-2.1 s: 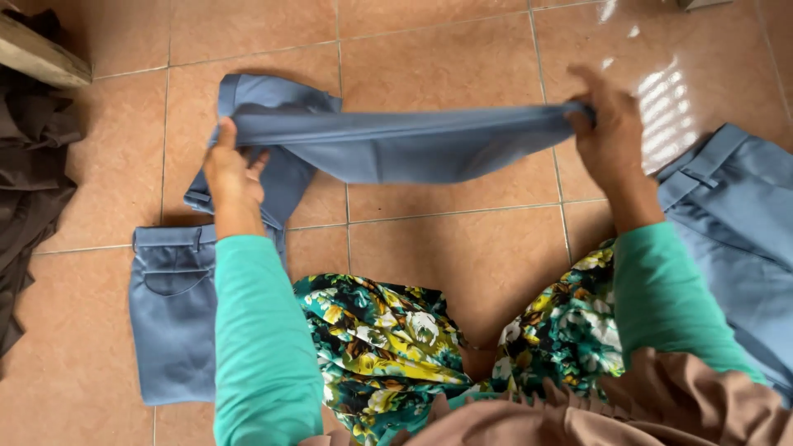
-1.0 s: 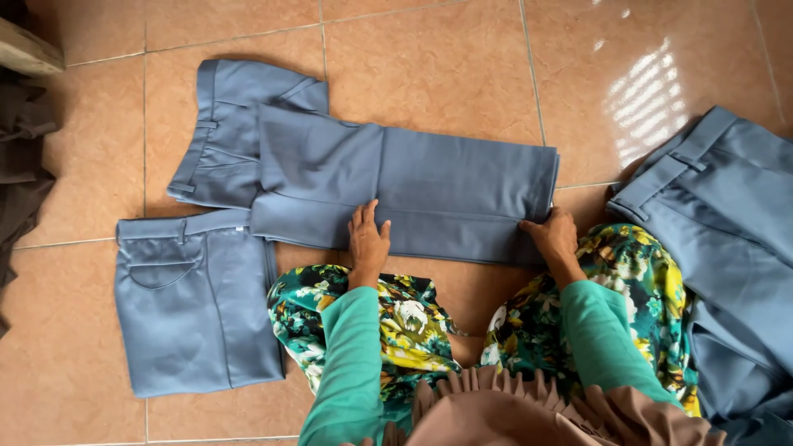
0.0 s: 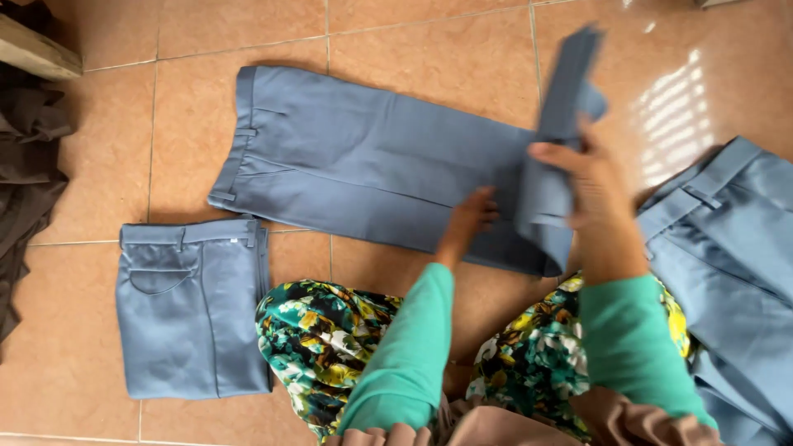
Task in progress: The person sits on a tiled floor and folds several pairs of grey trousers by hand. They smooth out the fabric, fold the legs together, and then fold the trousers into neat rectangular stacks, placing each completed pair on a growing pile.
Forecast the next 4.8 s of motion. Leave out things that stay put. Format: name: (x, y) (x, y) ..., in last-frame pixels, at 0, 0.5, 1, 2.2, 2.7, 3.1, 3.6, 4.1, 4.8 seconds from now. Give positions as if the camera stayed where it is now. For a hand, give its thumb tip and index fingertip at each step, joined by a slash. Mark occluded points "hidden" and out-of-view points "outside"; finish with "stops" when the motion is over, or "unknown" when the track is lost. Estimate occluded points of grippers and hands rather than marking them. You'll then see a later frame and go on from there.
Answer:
grey-blue trousers: (415, 167) (391, 167) (388, 177) (455, 197) (453, 211) (382, 234) (426, 198) (437, 193) (321, 232)
left hand: (480, 196)/(491, 192) (388, 194)/(378, 194) (381, 224)/(379, 204) (413, 257)/(413, 252) (395, 254)/(374, 249) (334, 280)/(333, 267) (444, 215)/(445, 210) (425, 249)/(412, 250) (233, 288)/(225, 263)
right hand: (534, 152)/(553, 117) (540, 200)/(558, 180) (537, 222)/(548, 203) (468, 256)/(468, 225) (448, 306)/(461, 247) (450, 307)/(422, 263) (457, 271)/(464, 243) (460, 265)/(475, 245) (392, 147)/(397, 140)

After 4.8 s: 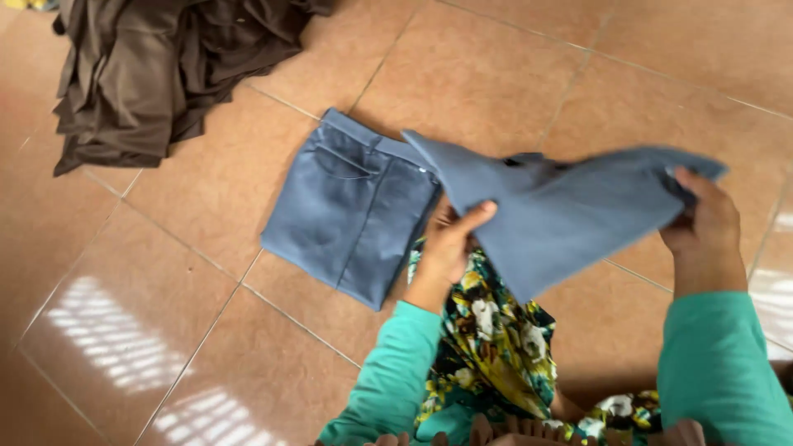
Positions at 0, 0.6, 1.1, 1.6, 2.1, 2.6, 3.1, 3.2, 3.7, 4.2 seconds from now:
grey-blue trousers: (564, 208) (353, 208) (356, 208) (344, 202) (361, 196) stops
left hand: (490, 210)/(480, 186) (342, 278)/(324, 271) (337, 275)/(319, 270) (341, 243)/(303, 232) (417, 185)/(389, 168) (506, 185)/(482, 163) (652, 240)/(634, 208) (716, 275)/(703, 238) outside outside
right hand: (674, 173)/(678, 169) (417, 175)/(438, 156) (424, 180)/(446, 158) (406, 187)/(407, 152) (463, 182)/(476, 145) (544, 200)/(571, 169) (681, 260)/(724, 241) (739, 293)/outside outside outside

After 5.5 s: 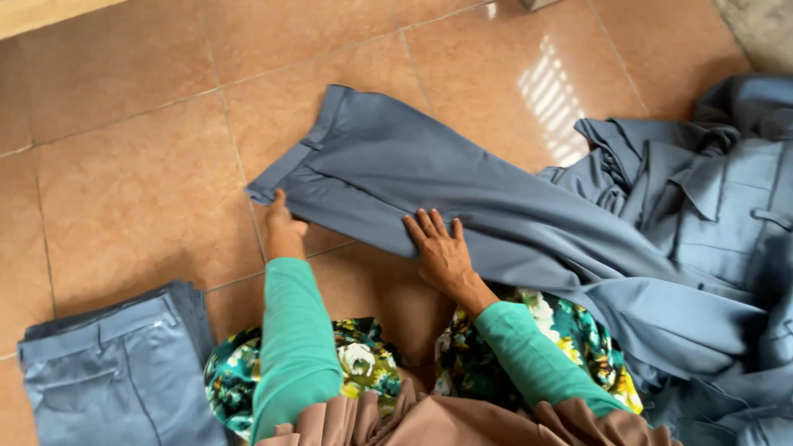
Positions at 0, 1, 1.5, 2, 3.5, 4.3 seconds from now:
grey-blue trousers: (477, 204) (381, 216) (314, 207) (297, 231) (299, 228) (303, 211)
left hand: (276, 185)/(286, 204) (365, 240)/(386, 249) (179, 245)/(197, 241) (289, 261)/(293, 283) (288, 264)/(296, 281) (312, 260)/(326, 276)
right hand: (428, 258)/(406, 219) (406, 276)/(397, 258) (428, 275)/(412, 257) (431, 227)/(412, 219) (494, 220)/(479, 219) (490, 184)/(530, 157)

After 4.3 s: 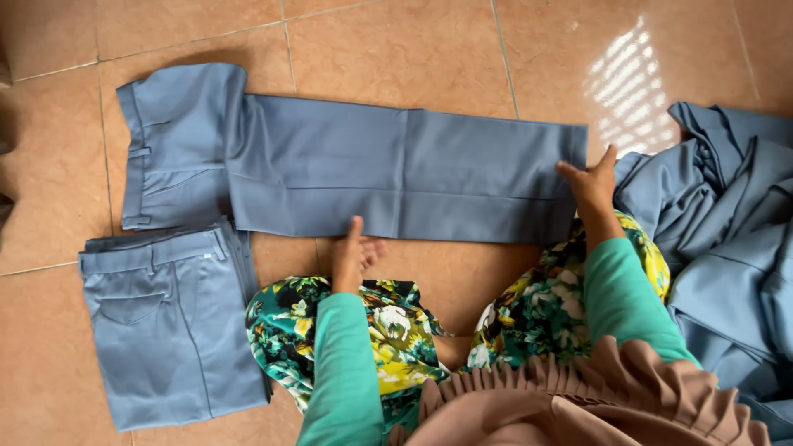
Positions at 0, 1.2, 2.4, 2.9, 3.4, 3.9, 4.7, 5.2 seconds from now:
grey-blue trousers: (353, 167) (380, 156) (459, 184) (436, 180) (450, 171) (442, 178) (440, 185) (433, 178)
left hand: (358, 219)/(368, 236) (377, 175)/(401, 172) (525, 268)/(518, 246) (496, 280)/(477, 273) (377, 212)/(361, 208) (374, 237)/(350, 211) (399, 221)/(382, 197) (400, 217)/(385, 196)
right hand: (559, 165)/(611, 140) (429, 150)/(441, 110) (524, 174)/(532, 129) (459, 223)/(461, 192) (496, 207)/(476, 175) (485, 220)/(470, 191) (487, 148)/(502, 126) (472, 114)/(479, 89)

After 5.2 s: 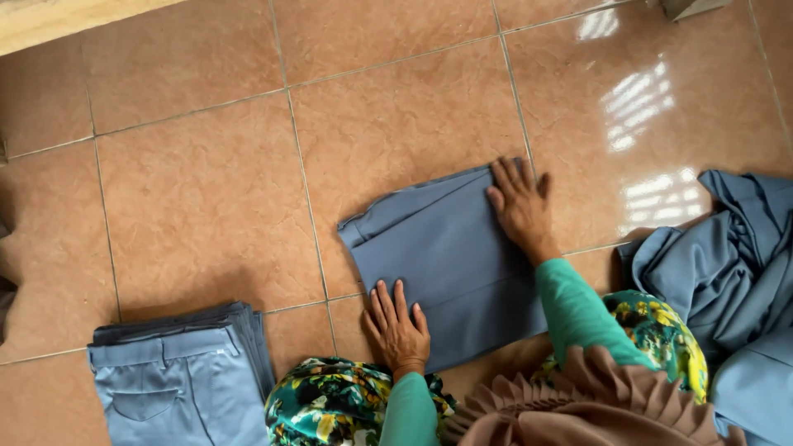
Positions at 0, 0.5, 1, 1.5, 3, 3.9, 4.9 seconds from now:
grey-blue trousers: (449, 263) (449, 263) (450, 261) (463, 271) (430, 297) outside outside
left hand: (415, 305)/(398, 282) (413, 306)/(396, 283) (394, 301)/(363, 291) (430, 313)/(396, 311) (427, 349)/(396, 336) outside outside
right hand: (485, 192)/(491, 166) (513, 269)/(520, 242) (515, 252)/(522, 224) (486, 364)/(492, 294) (486, 316)/(483, 310) (178, 353)/(185, 306) (220, 367)/(187, 351)

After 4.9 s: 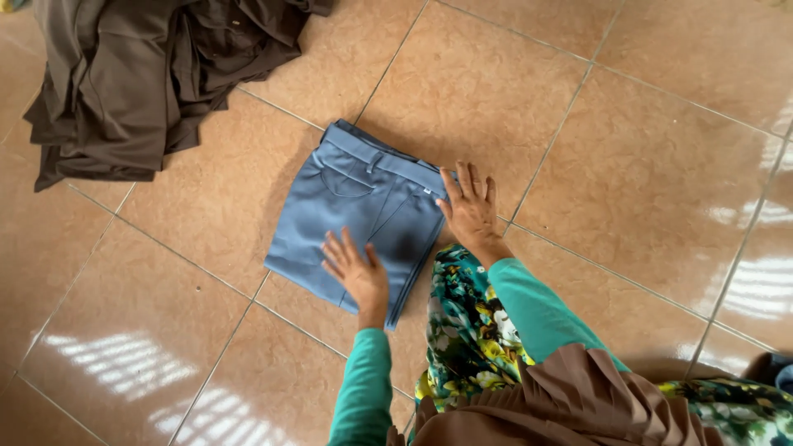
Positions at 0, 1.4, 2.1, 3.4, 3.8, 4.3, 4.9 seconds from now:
grey-blue trousers: (362, 221) (374, 231) hidden hidden hidden hidden hidden
left hand: (369, 246)/(343, 229) (587, 241)/(583, 214) outside outside outside outside outside
right hand: (438, 197)/(443, 166) (636, 261)/(665, 244) outside outside outside outside outside

